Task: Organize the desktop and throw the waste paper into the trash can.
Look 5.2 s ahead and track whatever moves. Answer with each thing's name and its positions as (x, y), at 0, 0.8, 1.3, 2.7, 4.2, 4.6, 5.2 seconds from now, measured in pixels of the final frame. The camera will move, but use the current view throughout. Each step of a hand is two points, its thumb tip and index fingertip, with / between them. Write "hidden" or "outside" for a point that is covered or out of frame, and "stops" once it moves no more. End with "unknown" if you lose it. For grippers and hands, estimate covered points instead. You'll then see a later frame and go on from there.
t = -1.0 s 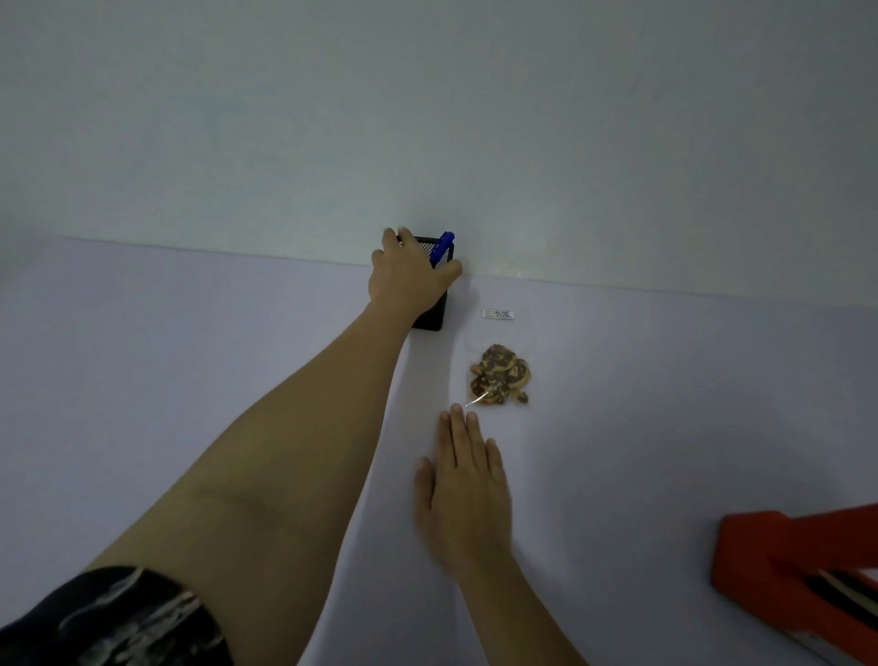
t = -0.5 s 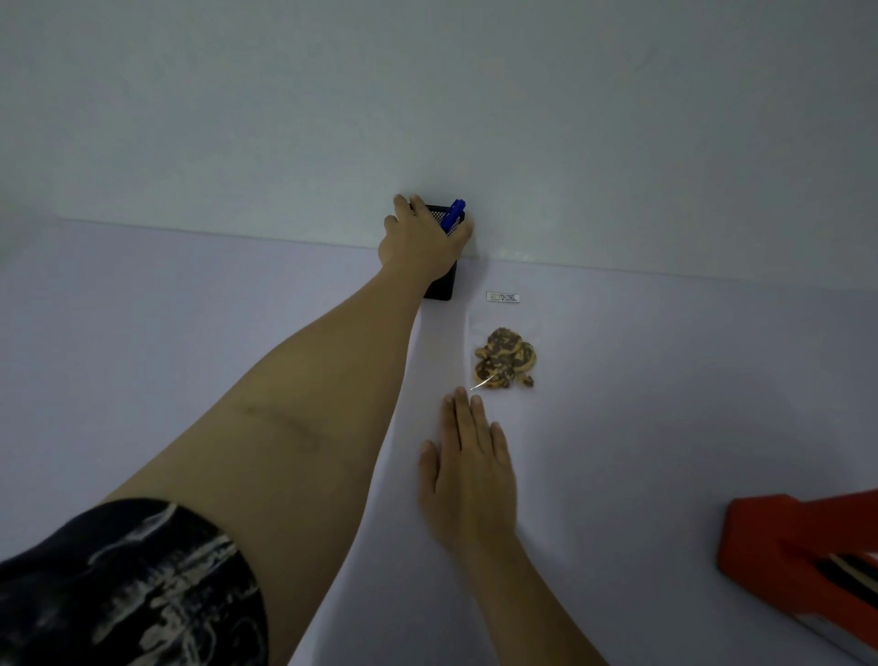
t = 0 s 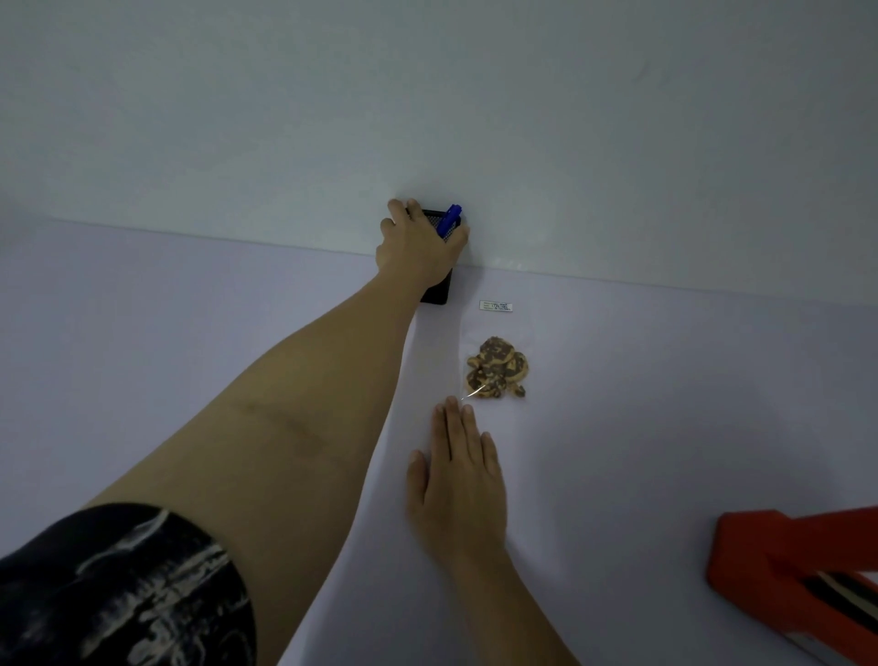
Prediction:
small white paper scrap: hidden (257, 662) (256, 659) hidden outside hidden hidden
left hand: (465, 224)/(407, 202) (296, 513)/(290, 468) outside/(226, 659) unknown
right hand: (424, 453)/(447, 412) (374, 533)/(401, 469) (338, 619)/(362, 541) outside outside outside unknown

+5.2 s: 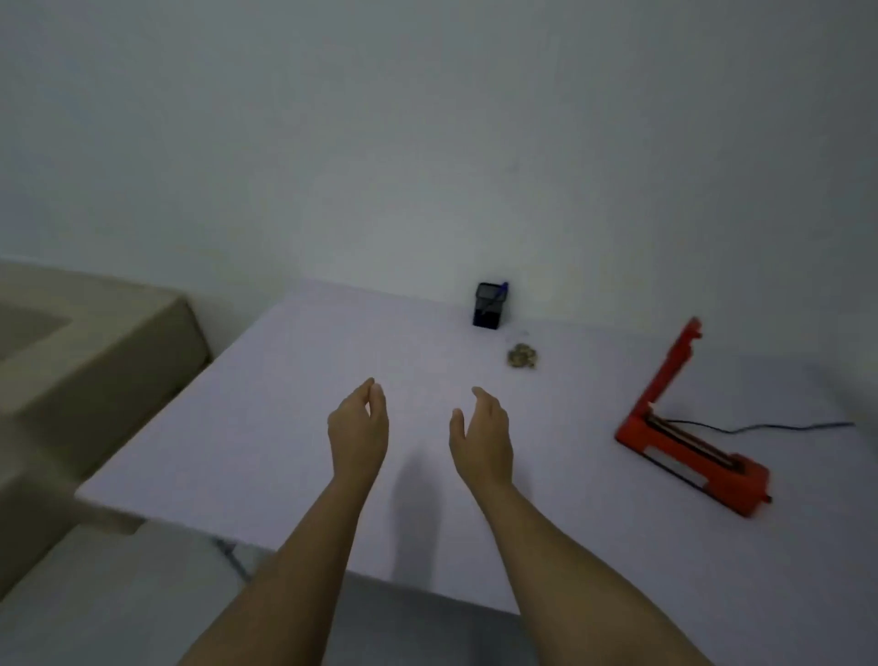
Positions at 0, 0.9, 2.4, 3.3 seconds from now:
red heat sealer: (690, 453) (658, 476) (644, 399) (647, 363)
left hand: (384, 384)/(384, 391) (639, 371)/(624, 380) (630, 339)/(632, 357) (635, 314)/(639, 328)
right hand: (473, 410)/(487, 389) (738, 494)/(772, 494) (714, 387)/(728, 379) (701, 355)/(718, 352)

